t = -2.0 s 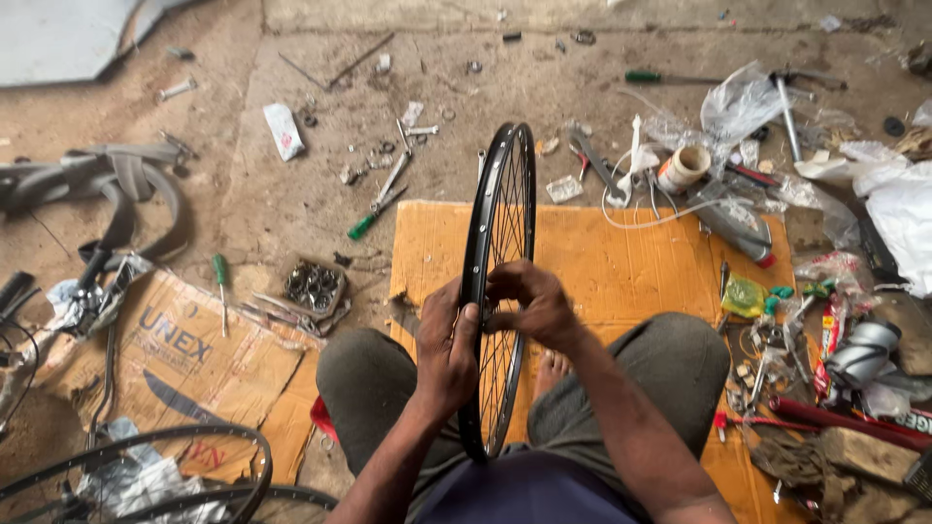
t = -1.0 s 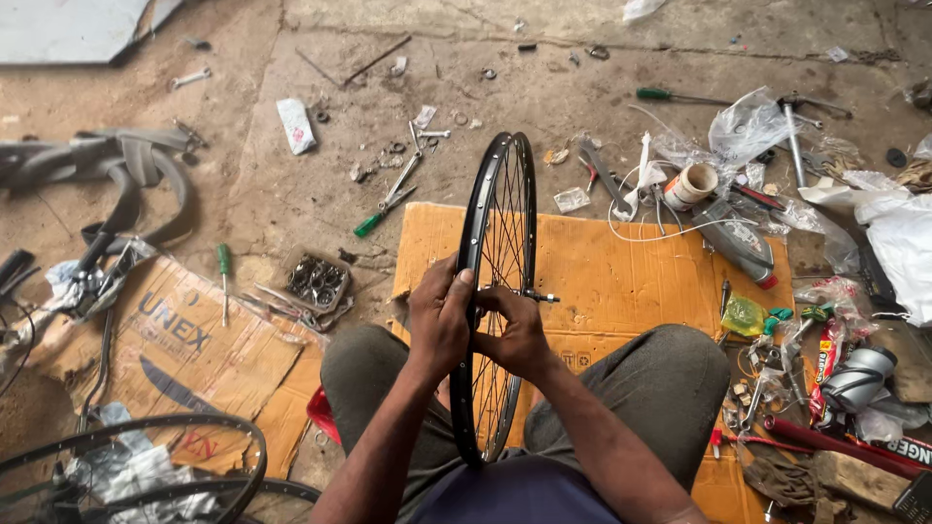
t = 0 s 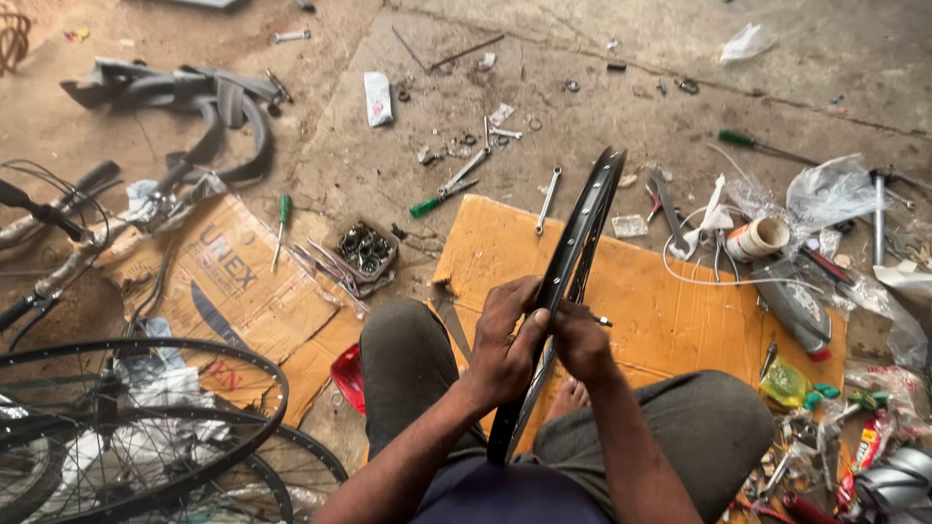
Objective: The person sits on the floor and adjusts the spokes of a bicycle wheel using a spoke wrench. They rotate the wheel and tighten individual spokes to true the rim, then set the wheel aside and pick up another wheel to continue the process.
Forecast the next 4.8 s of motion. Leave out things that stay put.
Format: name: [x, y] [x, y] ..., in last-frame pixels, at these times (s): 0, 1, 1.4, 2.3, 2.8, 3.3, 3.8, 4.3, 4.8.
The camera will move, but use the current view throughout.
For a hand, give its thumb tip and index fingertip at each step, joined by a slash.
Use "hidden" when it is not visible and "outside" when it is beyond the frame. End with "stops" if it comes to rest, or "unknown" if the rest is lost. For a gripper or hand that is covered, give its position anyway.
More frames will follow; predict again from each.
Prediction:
left hand: [543, 313]/[542, 279] [514, 301]/[525, 280] [519, 298]/[531, 279] [536, 270]/[540, 251] [540, 275]/[544, 256] [538, 277]/[542, 256] [529, 270]/[534, 252] stops
right hand: [549, 316]/[533, 305] [550, 337]/[527, 299] [536, 335]/[524, 295] [536, 324]/[526, 307] [526, 308]/[511, 313] [541, 329]/[527, 310] [530, 335]/[524, 317] stops

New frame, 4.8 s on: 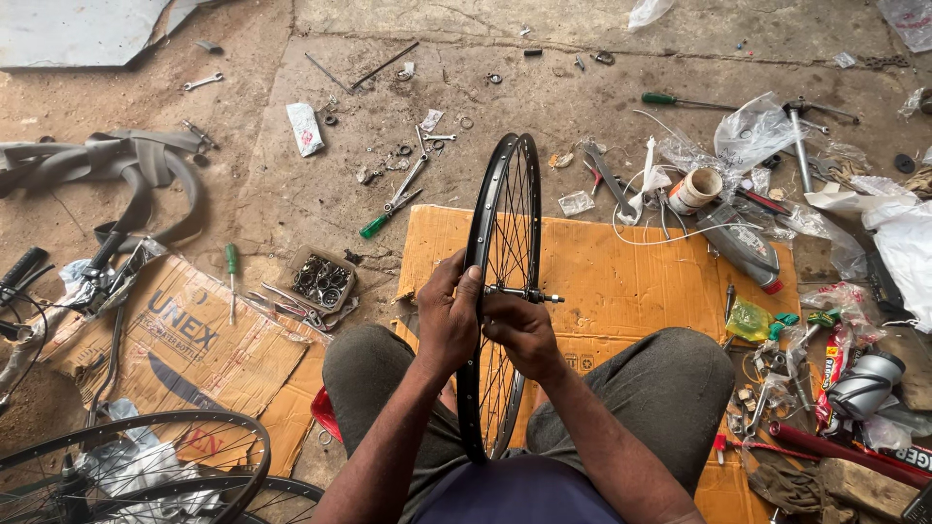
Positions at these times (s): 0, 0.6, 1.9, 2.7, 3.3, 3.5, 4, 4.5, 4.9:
black spoked bicycle wheel: [501, 288] [502, 289] [501, 288] [508, 292] [515, 291] [515, 289] [530, 288] [518, 289] [524, 283]
small metal spoke wrench: hidden [490, 323] [492, 322] [501, 320] [508, 319] [511, 317] [511, 318] [511, 320] hidden
left hand: [474, 270]/[477, 252] [475, 270]/[479, 250] [474, 270]/[477, 249] [482, 276]/[484, 254] [492, 317]/[494, 293] [494, 313]/[498, 290] [511, 316]/[514, 288] [494, 274]/[493, 254] [498, 311]/[502, 289]
right hand: [489, 328]/[479, 316] [487, 338]/[485, 320] [484, 333]/[476, 308] [490, 313]/[474, 310] [509, 328]/[510, 312] [514, 325]/[505, 308] [512, 345]/[502, 303] [501, 331]/[511, 319] [501, 321]/[498, 304]

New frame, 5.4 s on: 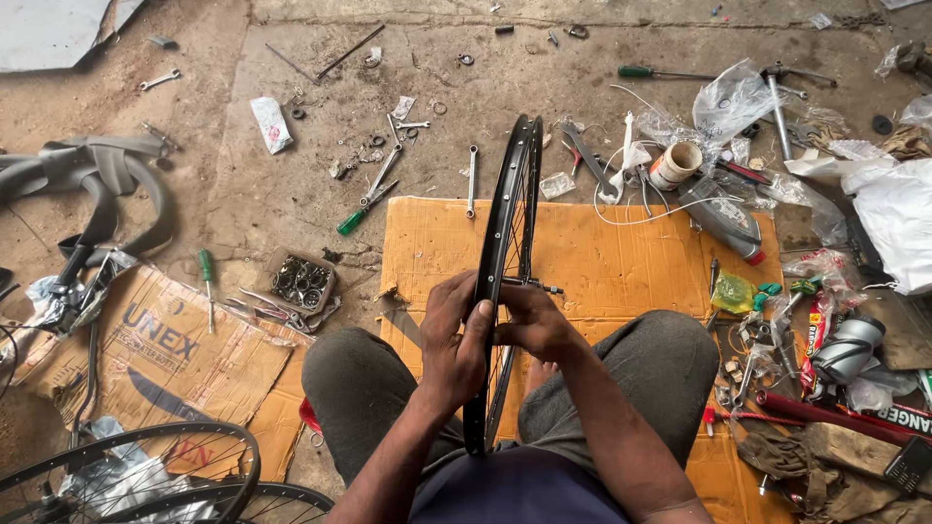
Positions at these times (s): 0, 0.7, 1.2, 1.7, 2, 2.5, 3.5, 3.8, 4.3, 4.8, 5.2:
black spoked bicycle wheel: [504, 278] [501, 285] [495, 288] [505, 289] [506, 287] [508, 290] [493, 287] [492, 283] [488, 289] [494, 294] [498, 288]
left hand: [485, 305]/[486, 276] [480, 277]/[492, 266] [472, 310]/[469, 281] [487, 315]/[484, 282] [487, 312]/[488, 283] [490, 315]/[492, 287] [469, 311]/[464, 280] [470, 307]/[469, 281] [462, 279]/[464, 252] [471, 321]/[465, 286] [472, 315]/[467, 280]
right hand: [489, 335]/[470, 297] [499, 318]/[503, 308] [485, 300]/[465, 293] [480, 330]/[472, 310] [480, 316]/[479, 303] [488, 307]/[492, 301] [480, 336]/[473, 293] [465, 312]/[482, 302] [489, 308]/[491, 295] [476, 315]/[466, 300] [470, 332]/[469, 296]

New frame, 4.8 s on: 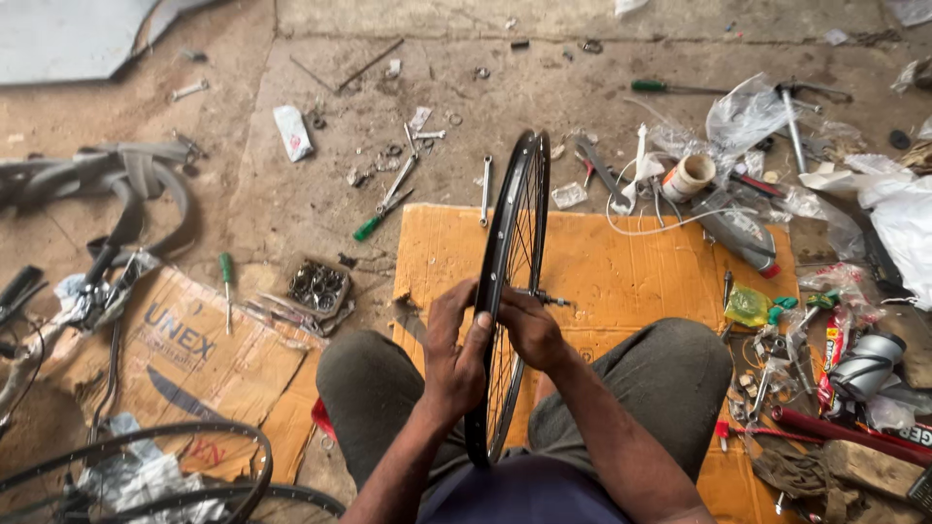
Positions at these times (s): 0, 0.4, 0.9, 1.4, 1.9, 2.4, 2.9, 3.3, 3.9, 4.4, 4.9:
left hand: [484, 316]/[479, 282] [486, 310]/[482, 276] [475, 273]/[470, 247] [472, 303]/[472, 275] [471, 303]/[467, 277] [462, 257]/[463, 237] [464, 300]/[463, 277] [478, 303]/[478, 272] [477, 303]/[479, 277] [475, 285]/[478, 262] [470, 306]/[470, 280]
right hand: [489, 313]/[479, 297] [483, 328]/[482, 292] [480, 323]/[488, 313] [495, 324]/[487, 306] [477, 337]/[468, 295] [472, 316]/[481, 302] [486, 304]/[476, 292] [503, 317]/[480, 286] [472, 303]/[491, 307] [496, 303]/[501, 289] [474, 330]/[471, 293]

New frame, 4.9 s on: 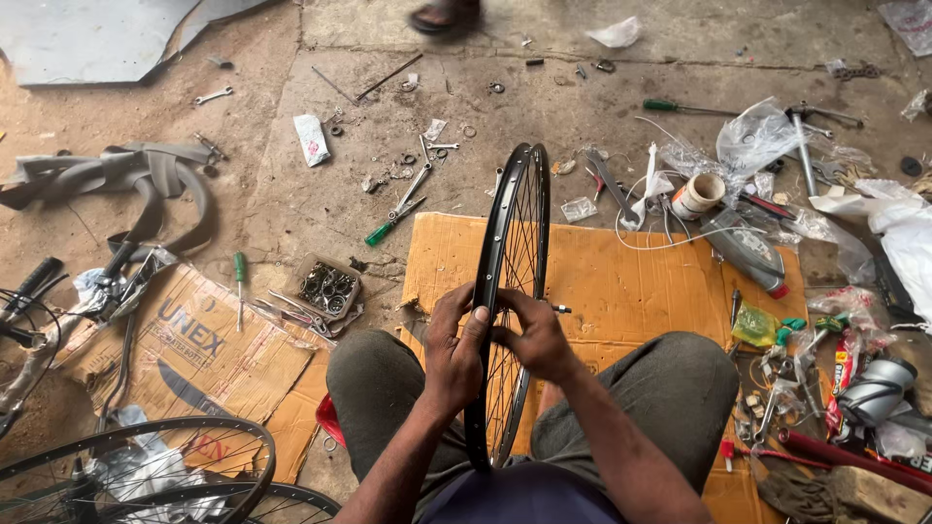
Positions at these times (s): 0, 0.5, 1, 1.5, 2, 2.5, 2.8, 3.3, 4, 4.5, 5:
black spoked bicycle wheel: [508, 298] [506, 295] [509, 298] [513, 298] [505, 292] [513, 298] [512, 297] [515, 299] [518, 328] [513, 315] [507, 303]
left hand: [481, 310]/[482, 285] [486, 262]/[491, 248] [483, 312]/[487, 288] [486, 308]/[486, 284] [486, 306]/[488, 276] [499, 311]/[500, 282] [494, 305]/[499, 284] [500, 305]/[504, 282] [493, 344]/[495, 307] [480, 322]/[482, 296] [482, 282]/[490, 266]
right hand: [484, 335]/[482, 298] [493, 319]/[497, 304] [499, 317]/[486, 300] [480, 327]/[515, 328] [490, 314]/[497, 287] [495, 314]/[493, 292] [488, 311]/[488, 293] [503, 312]/[503, 295] [508, 331]/[487, 309] [476, 352]/[478, 315] [495, 324]/[488, 309]

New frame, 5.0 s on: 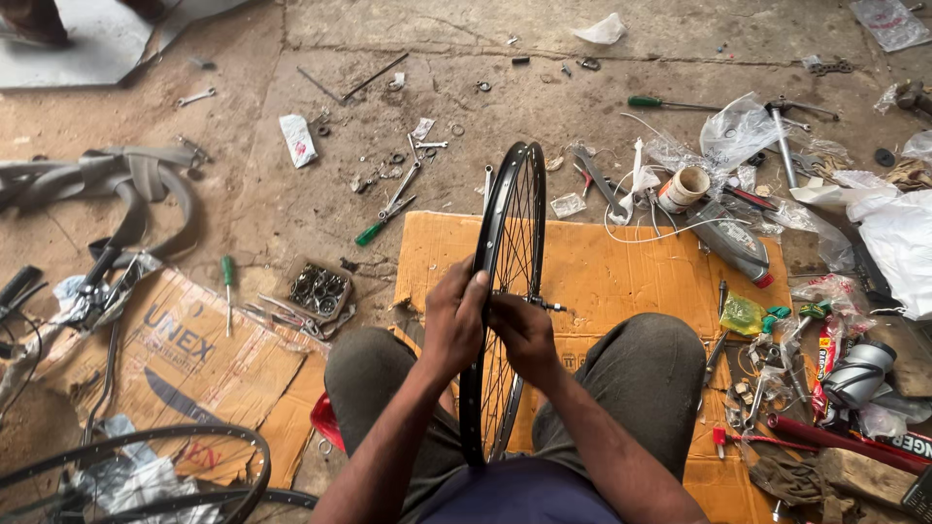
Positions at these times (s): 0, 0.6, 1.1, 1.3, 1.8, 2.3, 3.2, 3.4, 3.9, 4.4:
black spoked bicycle wheel: [504, 295] [522, 282] [530, 292] [521, 296] [519, 292] [521, 294] [505, 294] [505, 295] [501, 292] [507, 296]
small metal spoke wrench: hidden hidden hidden [515, 319] hidden hidden [494, 303] [495, 304] [499, 305] [502, 307]
left hand: [479, 276]/[486, 259] [498, 309]/[500, 282] [506, 304]/[510, 280] [499, 277]/[503, 254] [491, 312]/[491, 282] [498, 312]/[501, 282] [475, 314]/[478, 290] [476, 314]/[477, 290] [474, 314]/[472, 284] [488, 272]/[489, 244]
right hand: [492, 318]/[484, 304] [509, 313]/[492, 297] [498, 307]/[518, 313] [514, 331]/[515, 314] [508, 313]/[493, 295] [490, 301]/[501, 300] [496, 313]/[482, 299] [495, 316]/[483, 301] [482, 345]/[475, 301] [496, 324]/[498, 306]

